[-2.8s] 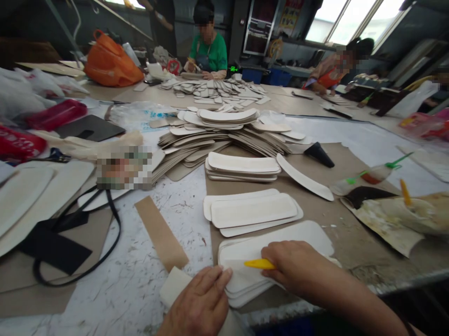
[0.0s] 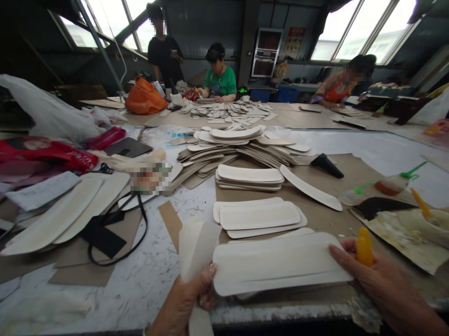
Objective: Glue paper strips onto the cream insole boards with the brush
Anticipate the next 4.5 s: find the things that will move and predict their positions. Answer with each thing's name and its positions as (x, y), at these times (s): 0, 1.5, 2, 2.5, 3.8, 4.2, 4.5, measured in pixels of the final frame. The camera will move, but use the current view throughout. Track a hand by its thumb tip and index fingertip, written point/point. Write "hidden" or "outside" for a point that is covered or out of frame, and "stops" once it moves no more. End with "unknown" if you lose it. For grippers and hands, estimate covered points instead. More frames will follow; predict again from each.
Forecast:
yellow-handled glue brush: (365, 257) (357, 272) (353, 268) (348, 270) (294, 249) (308, 253) (332, 252)
bundle of paper strips: (197, 266) (199, 281) (194, 278) hidden (212, 257) stops
cream insole board: (282, 263) (282, 276) (274, 272) (260, 272) (259, 217) stops
left hand: (217, 267)/(213, 281) (214, 266)/(225, 257) (214, 266)/(219, 256) unknown
right hand: (328, 245)/(333, 254) (319, 259)/(316, 257) (322, 254)/(324, 266) (317, 257)/(324, 274) (299, 226)/(281, 244) (288, 244)/(294, 252) (310, 245)/(310, 250)

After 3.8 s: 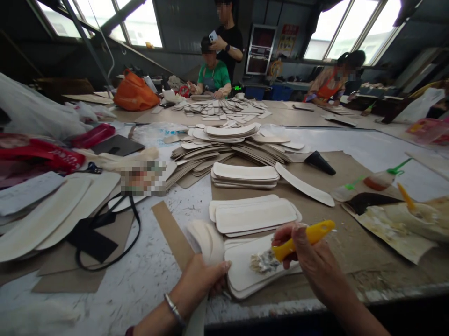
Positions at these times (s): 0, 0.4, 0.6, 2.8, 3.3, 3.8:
yellow-handled glue brush: (291, 246) (304, 248) (327, 247) (435, 204) (407, 220) (373, 241)
right hand: (296, 223)/(278, 242) (285, 241)/(290, 248) (305, 241)/(306, 245) (430, 201)/(438, 208) unknown

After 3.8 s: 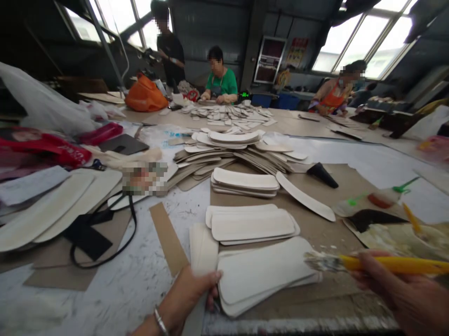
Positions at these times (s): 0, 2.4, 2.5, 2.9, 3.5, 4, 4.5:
yellow-handled glue brush: (375, 265) (380, 295) (368, 288) (324, 303) (323, 282) (333, 275) (345, 272)
right hand: (361, 260)/(356, 260) (347, 274)/(345, 277) (344, 270)/(344, 271) (312, 283)/(305, 278) (306, 279)/(301, 276) (309, 262)/(313, 266) (322, 262)/(326, 265)

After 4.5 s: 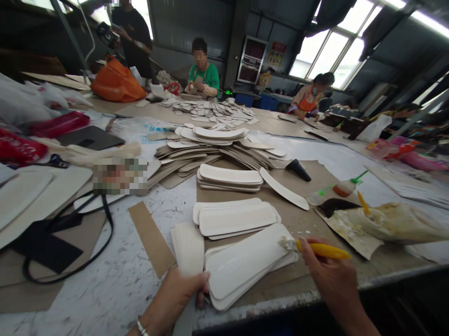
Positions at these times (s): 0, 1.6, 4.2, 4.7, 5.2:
yellow-handled glue brush: (316, 248) (306, 258) (272, 230) (300, 225) (300, 228)
bundle of paper strips: (189, 259) hidden hidden hidden (161, 303)
single paper strip: hidden (291, 271) (229, 256) (244, 251) (244, 251)
right hand: (299, 242)/(301, 245) (280, 260)/(284, 269) (275, 235)/(278, 234) (300, 226)/(300, 230) (289, 228)/(293, 232)

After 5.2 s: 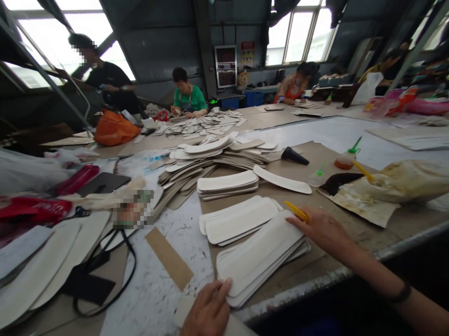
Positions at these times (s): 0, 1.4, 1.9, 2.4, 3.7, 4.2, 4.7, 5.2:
yellow-handled glue brush: (300, 214) (305, 228) (307, 231) (313, 237) (266, 244) (264, 257) (300, 240) (263, 292)
bundle of paper strips: (186, 313) (186, 271) (188, 270) (190, 268) (200, 272) (204, 274) stops
cream insole board: (258, 252) (251, 260) (247, 262) (250, 263) (225, 218) stops
single paper strip: (258, 251) (252, 260) (247, 262) (251, 264) (225, 218) stops
left hand: (220, 304)/(224, 308) (210, 274)/(207, 270) unknown
right hand: (290, 217)/(295, 219) (286, 232)/(298, 242) (284, 235)/(295, 245) (291, 233)/(291, 242) (265, 228)/(255, 240) (255, 253)/(255, 257) (288, 237)/(286, 237) (254, 289)/(252, 295)

